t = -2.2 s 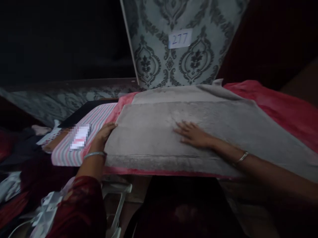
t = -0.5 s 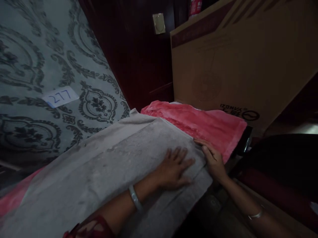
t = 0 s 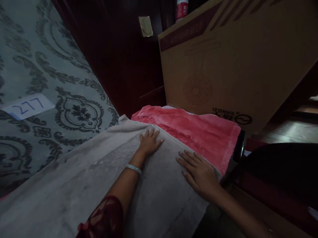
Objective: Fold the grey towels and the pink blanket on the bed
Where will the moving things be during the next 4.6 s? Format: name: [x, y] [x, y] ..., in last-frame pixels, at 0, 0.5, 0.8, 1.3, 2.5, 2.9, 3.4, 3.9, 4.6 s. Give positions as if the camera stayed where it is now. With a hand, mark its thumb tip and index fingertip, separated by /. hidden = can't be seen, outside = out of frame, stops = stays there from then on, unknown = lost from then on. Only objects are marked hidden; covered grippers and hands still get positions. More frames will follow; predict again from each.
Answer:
grey towel with pale striped border: [107, 198] [103, 199] [102, 204] outside outside outside outside outside [111, 224]
left hand: [162, 140]/[158, 131] [158, 135]/[153, 128] [156, 138]/[153, 131] outside/[147, 208] outside unknown
right hand: [184, 171]/[175, 159] [184, 172]/[176, 160] [184, 171]/[176, 160] [186, 172]/[179, 160] outside outside outside outside [90, 196]/[81, 209]

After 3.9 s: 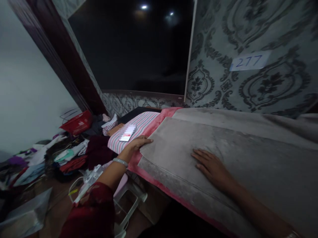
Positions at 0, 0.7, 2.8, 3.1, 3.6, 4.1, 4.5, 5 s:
grey towel with pale striped border: [238, 162] [287, 178] [280, 175] [268, 169] [252, 163] [245, 162] [244, 149] [214, 153]
left hand: [155, 141]/[151, 143] [258, 166]/[255, 167] unknown
right hand: [196, 165]/[190, 155] [259, 143]/[233, 141] [256, 154]/[260, 140] [237, 141]/[241, 132] [224, 130]/[222, 120] [221, 129]/[221, 126] [223, 108]/[225, 108] [194, 122]/[193, 117]

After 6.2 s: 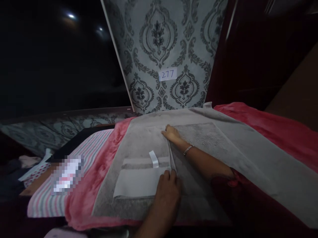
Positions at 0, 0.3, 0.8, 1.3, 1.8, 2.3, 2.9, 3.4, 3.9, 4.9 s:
grey towel with pale striped border: [171, 152] [169, 152] [169, 152] [171, 154] [172, 154] [173, 154] [173, 154] [173, 158] [161, 156] [159, 154]
left hand: [175, 184]/[176, 183] [176, 182]/[177, 183] [176, 185]/[178, 186] [171, 180]/[173, 163] [168, 174]/[171, 161] [169, 173]/[170, 161] [169, 174]/[170, 161] [167, 173]/[168, 161] [143, 149]/[151, 150] [140, 146]/[137, 143]
right hand: [162, 132]/[166, 130] [162, 130]/[165, 128] [164, 128]/[165, 127] [158, 139]/[159, 131] [213, 149]/[211, 138] [236, 155]/[237, 151] [239, 156]/[234, 151] unknown

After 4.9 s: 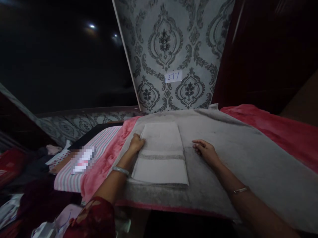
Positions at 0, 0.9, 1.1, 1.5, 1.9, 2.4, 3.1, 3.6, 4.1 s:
grey towel with pale striped border: [161, 149] [162, 149] [161, 148] [161, 149] [162, 152] [163, 153] [165, 155] [161, 153] [161, 153]
left hand: [143, 140]/[141, 138] [145, 150]/[141, 154] [145, 150]/[141, 154] [145, 147]/[141, 151] [146, 135]/[144, 137] [157, 129]/[156, 123] [158, 131]/[155, 126] [158, 158]/[155, 146] [133, 164]/[128, 154]
right hand: [195, 144]/[193, 142] [188, 145]/[186, 140] [171, 162]/[171, 145] [169, 159]/[169, 150] [164, 134]/[168, 127] [161, 129]/[162, 123] [163, 133]/[164, 127] [162, 156]/[158, 146] [164, 155]/[161, 146]

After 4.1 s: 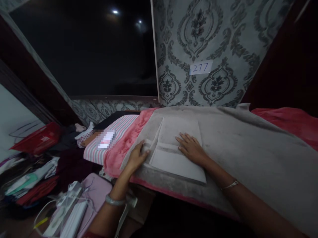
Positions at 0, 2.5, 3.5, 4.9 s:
grey towel with pale striped border: [176, 145] [187, 146] [187, 148] [190, 149]
left hand: [149, 150]/[144, 141] [162, 130]/[158, 130] [185, 134]/[180, 127] [180, 157]/[179, 144]
right hand: [179, 147]/[176, 138] [220, 137]/[217, 137] unknown

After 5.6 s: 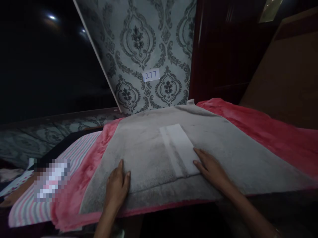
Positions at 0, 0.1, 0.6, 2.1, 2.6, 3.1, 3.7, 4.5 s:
grey towel with pale striped border: [155, 154] [158, 154] [158, 156] [153, 166] [152, 163] [152, 151] [155, 158] [151, 163]
left hand: [128, 172]/[123, 160] [128, 170]/[121, 159] [124, 165]/[119, 159] [133, 186]/[133, 181] [133, 181]/[132, 176] [114, 134]/[117, 129] [134, 158]/[132, 152] [160, 174]/[159, 154]
right hand: [195, 161]/[193, 150] [195, 161]/[193, 149] [192, 153]/[192, 142] [154, 140]/[156, 140] [156, 139]/[154, 139] [171, 122]/[168, 123] [174, 145]/[170, 140] [161, 139]/[155, 132]

